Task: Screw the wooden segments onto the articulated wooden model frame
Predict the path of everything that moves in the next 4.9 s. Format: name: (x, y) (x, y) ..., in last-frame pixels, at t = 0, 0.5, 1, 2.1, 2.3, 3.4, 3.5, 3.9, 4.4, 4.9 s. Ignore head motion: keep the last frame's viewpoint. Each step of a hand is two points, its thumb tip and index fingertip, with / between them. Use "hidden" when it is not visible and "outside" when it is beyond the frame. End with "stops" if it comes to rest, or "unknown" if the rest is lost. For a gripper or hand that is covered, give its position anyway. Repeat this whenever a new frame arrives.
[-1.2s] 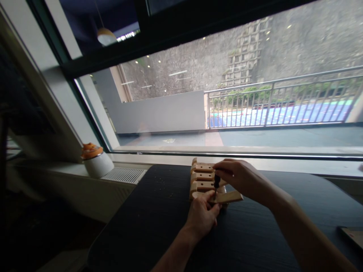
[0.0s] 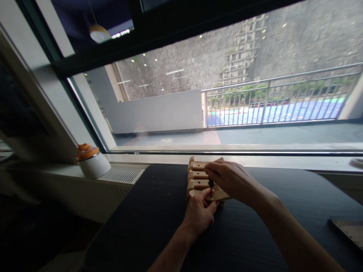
left hand: (217, 201)/(216, 192) (217, 201)/(216, 192) (218, 202)/(217, 193) (217, 202)/(216, 192) (217, 201)/(216, 191) (212, 200)/(211, 196) stops

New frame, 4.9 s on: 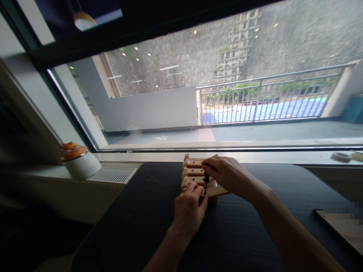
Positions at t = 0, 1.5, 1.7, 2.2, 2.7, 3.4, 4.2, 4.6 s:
wooden model with curved slats: (199, 177) (197, 178) (198, 177) (190, 185) (187, 185) (188, 183) (196, 187) (198, 188)
black-handled screwdriver: (206, 178) (206, 178) (207, 177) hidden hidden hidden (233, 194) (235, 221)
left hand: (205, 197)/(206, 189) (197, 196)/(198, 183) (197, 197)/(198, 184) (190, 210)/(193, 208) (198, 212)/(198, 215) (198, 212)/(198, 213) (195, 221)/(192, 196) (198, 223)/(194, 196)
right hand: (204, 165)/(203, 170) (206, 167)/(202, 170) (206, 167)/(207, 172) (202, 195)/(204, 200) (202, 200)/(202, 204) (204, 197)/(202, 202) (234, 196)/(235, 203) (226, 218)/(224, 222)

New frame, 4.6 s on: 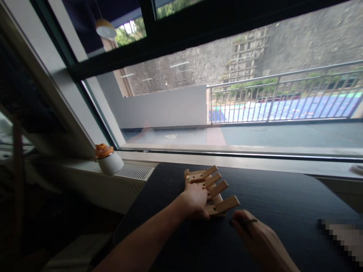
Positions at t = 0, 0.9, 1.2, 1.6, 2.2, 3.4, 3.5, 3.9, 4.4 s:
wooden model with curved slats: (211, 191) (208, 189) (208, 188) (208, 188) (208, 192) (201, 194) (200, 191) (202, 200) (203, 201)
black-handled screwdriver: (243, 222) (243, 221) (241, 212) (224, 205) (236, 203) (213, 205) (206, 204) (198, 198) (199, 198)
left hand: (211, 220)/(207, 197) (213, 217)/(205, 197) (214, 219)/(205, 197) (216, 217)/(207, 198) (213, 219)/(205, 198) (196, 214)/(187, 189) (192, 208)/(186, 186) (192, 205)/(192, 200) (206, 218)/(208, 211)
right hand: (235, 218)/(234, 222) (247, 221)/(243, 215) (241, 214)/(241, 206) (224, 207)/(222, 199) (240, 208)/(233, 206) (214, 203)/(212, 206) (211, 203)/(207, 206) (202, 192)/(201, 194) (204, 194)/(201, 196)

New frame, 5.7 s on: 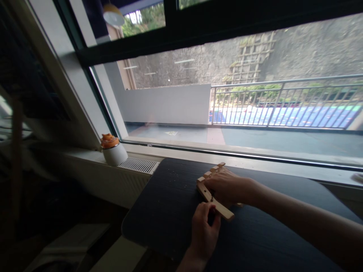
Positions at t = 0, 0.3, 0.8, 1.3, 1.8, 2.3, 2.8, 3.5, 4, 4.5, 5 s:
wooden model with curved slats: (214, 198) (215, 196) (215, 197) (220, 197) (221, 191) (220, 191) (227, 190) (214, 159) (208, 163) stops
black-handled screwdriver: (213, 194) (214, 193) (213, 195) (222, 198) (231, 201) (231, 203) (238, 202) (227, 181) (221, 185) (222, 188) (222, 189)
left hand: (215, 214)/(217, 209) (216, 214)/(217, 209) (213, 214)/(216, 209) (209, 200)/(205, 183) (210, 209)/(206, 195) (210, 209)/(206, 195) (214, 195)/(205, 186) (213, 173)/(212, 171) (208, 171)/(202, 168) stops

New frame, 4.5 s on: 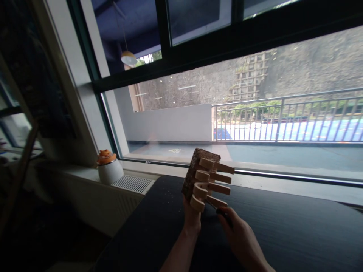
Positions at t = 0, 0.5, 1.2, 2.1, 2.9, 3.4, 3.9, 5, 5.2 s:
wooden model with curved slats: (204, 181) (203, 180) (203, 181) (201, 181) (205, 197) (203, 194) (217, 206) (221, 203) (221, 203)
black-handled screwdriver: (220, 212) (220, 213) (220, 215) (231, 207) (215, 189) (218, 185) (232, 187) (233, 203) (234, 204)
left hand: (203, 193)/(194, 185) (203, 192)/(195, 186) (201, 191)/(196, 187) (194, 187)/(199, 189) (193, 184)/(197, 181) (194, 185)/(193, 183) (201, 201)/(195, 195) (227, 223)/(227, 201) (224, 226)/(221, 196)
right hand: (223, 215)/(219, 211) (224, 215)/(219, 213) (225, 218)/(220, 217) (232, 214)/(229, 204) (210, 187)/(212, 187) (213, 185)/(216, 184) (227, 182)/(231, 185) (228, 197)/(232, 201) (230, 198)/(234, 202)

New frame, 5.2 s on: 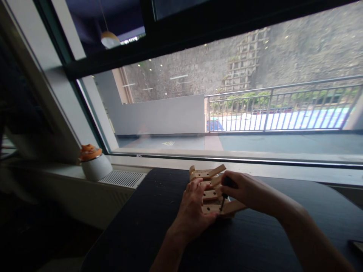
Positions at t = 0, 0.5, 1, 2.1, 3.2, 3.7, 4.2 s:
black-handled screwdriver: (225, 191) (225, 191) (221, 193) (222, 194) (222, 191) (220, 193) (218, 193)
right hand: (221, 186)/(225, 189) (220, 182)/(220, 187) (216, 181)/(210, 181) (217, 181)/(214, 185) (217, 179)/(218, 182) (215, 182)/(215, 186) (213, 187)/(205, 185)

